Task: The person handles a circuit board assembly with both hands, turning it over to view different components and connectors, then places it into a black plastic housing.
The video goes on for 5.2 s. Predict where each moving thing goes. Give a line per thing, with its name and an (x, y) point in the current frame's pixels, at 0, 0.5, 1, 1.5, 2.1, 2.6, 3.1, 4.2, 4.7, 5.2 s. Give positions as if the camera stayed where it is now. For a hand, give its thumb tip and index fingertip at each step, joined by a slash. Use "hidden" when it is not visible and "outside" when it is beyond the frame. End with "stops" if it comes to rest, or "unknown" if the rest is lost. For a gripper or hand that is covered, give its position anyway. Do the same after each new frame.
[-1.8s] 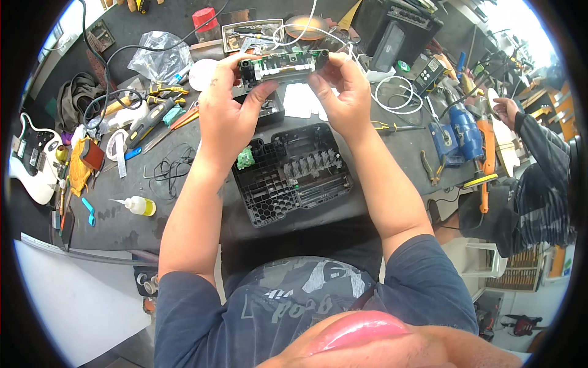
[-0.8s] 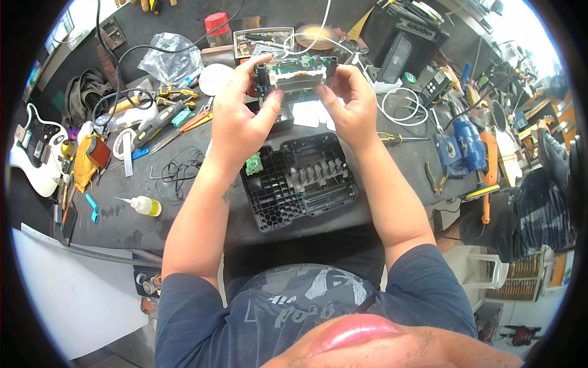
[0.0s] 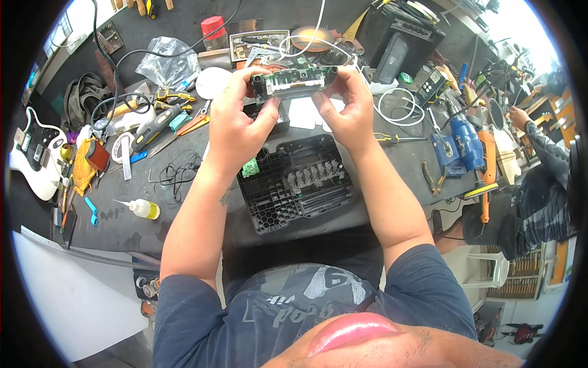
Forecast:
right hand: (311, 94)/(326, 73) (309, 91)/(322, 64) (307, 93)/(321, 66) (308, 97)/(319, 72) (308, 95)/(319, 70) (305, 92)/(315, 60) (307, 94)/(312, 69) (305, 93)/(311, 67) (306, 94)/(314, 65) (309, 93)/(317, 65)

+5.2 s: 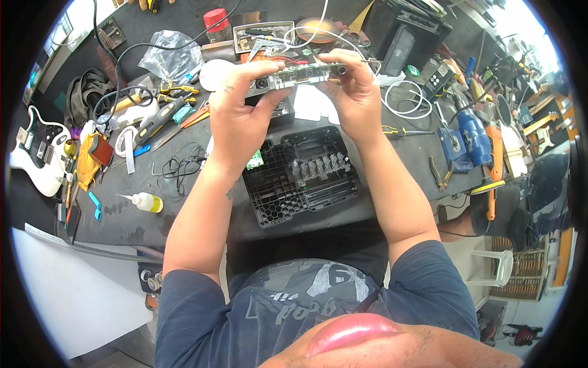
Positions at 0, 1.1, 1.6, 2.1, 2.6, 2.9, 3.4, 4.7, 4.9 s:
green circuit board assembly: (299, 75) (299, 75) (300, 75) (298, 78) (302, 80) (303, 81) (306, 83) stops
left hand: (286, 87)/(279, 63) (287, 88)/(278, 63) (292, 90)/(278, 63) (296, 95)/(280, 69) (297, 98)/(282, 74) (297, 101)/(278, 81) (293, 103)/(280, 86) (304, 108)/(293, 90) (303, 108)/(295, 91)

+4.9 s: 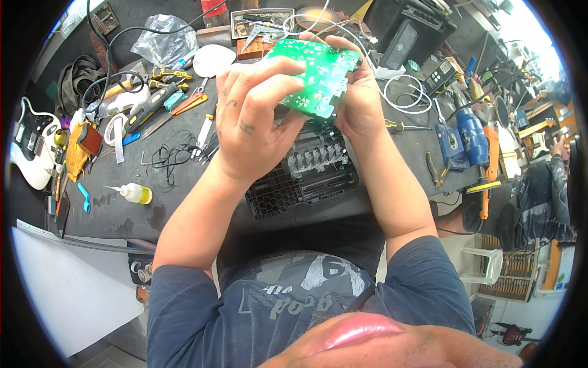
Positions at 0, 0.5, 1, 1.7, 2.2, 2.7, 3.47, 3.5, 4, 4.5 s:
left hand: (305, 96)/(300, 78) (298, 112)/(307, 109) (305, 105)/(300, 87) (301, 100)/(294, 79) (297, 98)/(304, 79) (296, 99)/(303, 83) (294, 100)/(303, 83) (294, 100)/(302, 83) (293, 89)/(290, 60) (287, 82)/(278, 51)

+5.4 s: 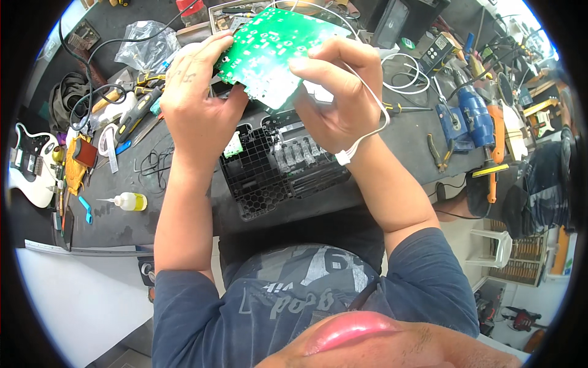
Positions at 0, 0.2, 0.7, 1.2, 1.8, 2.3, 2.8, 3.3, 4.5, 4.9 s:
green circuit board assembly: (280, 53) (280, 52) (277, 54) (259, 50) (260, 60) (273, 57) (272, 55) (271, 61) stops
left hand: (234, 74)/(232, 35) (234, 74)/(230, 34) (234, 76)/(226, 36) (227, 69)/(204, 29) (247, 82)/(227, 65) (252, 81)/(240, 71) (262, 76)/(241, 63) (253, 79)/(245, 50) (261, 88)/(250, 59) (261, 90)/(248, 59)
right hand: (304, 75)/(289, 61) (299, 77)/(296, 68) (291, 80)/(297, 72) (286, 76)/(301, 54) (279, 71)/(296, 35) (291, 68)/(292, 16) (293, 63)/(289, 18) (284, 72)/(290, 26) (278, 89)/(311, 44) (275, 98)/(306, 50)

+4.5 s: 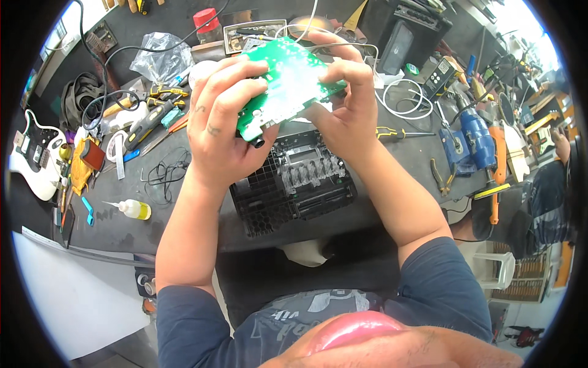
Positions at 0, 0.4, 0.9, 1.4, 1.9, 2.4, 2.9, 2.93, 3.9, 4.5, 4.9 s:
green circuit board assembly: (285, 86) (283, 87) (284, 90) (281, 91) (268, 90) stops
left hand: (272, 109)/(264, 79) (272, 110)/(262, 80) (272, 111)/(260, 79) (264, 113)/(259, 83) (289, 122)/(268, 96) (294, 122)/(259, 89) (295, 115)/(228, 87) (295, 115)/(227, 86) (285, 105)/(210, 89) (289, 105)/(207, 100) (285, 107)/(196, 102)
right hand: (288, 110)/(321, 68) (285, 119)/(316, 74) (285, 117)/(316, 80) (285, 121)/(316, 79) (288, 117)/(314, 75) (286, 109)/(313, 72) (291, 108)/(316, 73) (291, 107)/(316, 73) (298, 100)/(324, 77) (303, 99)/(331, 80) (302, 101)/(335, 82)

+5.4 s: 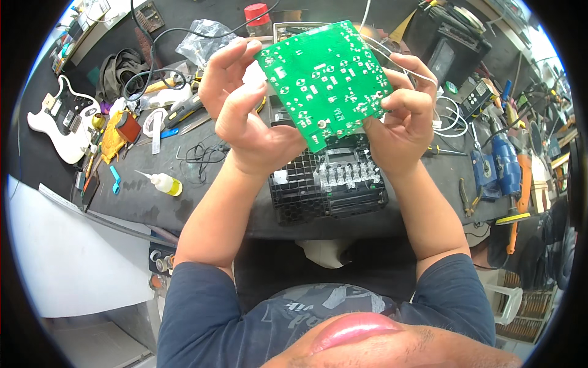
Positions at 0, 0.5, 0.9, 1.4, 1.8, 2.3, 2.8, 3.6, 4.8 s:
left hand: (336, 99)/(262, 77) (340, 114)/(273, 67) (333, 110)/(278, 78) (328, 107)/(278, 79) (335, 119)/(277, 78) (332, 118)/(278, 79) (328, 114)/(278, 79) (333, 114)/(282, 78) (337, 109)/(286, 78)
right hand: (349, 105)/(382, 92) (345, 107)/(379, 99) (352, 104)/(374, 102) (352, 109)/(374, 106) (350, 108)/(373, 105) (353, 108)/(374, 106) (352, 108)/(373, 105) (345, 106)/(375, 101) (341, 109)/(373, 97)

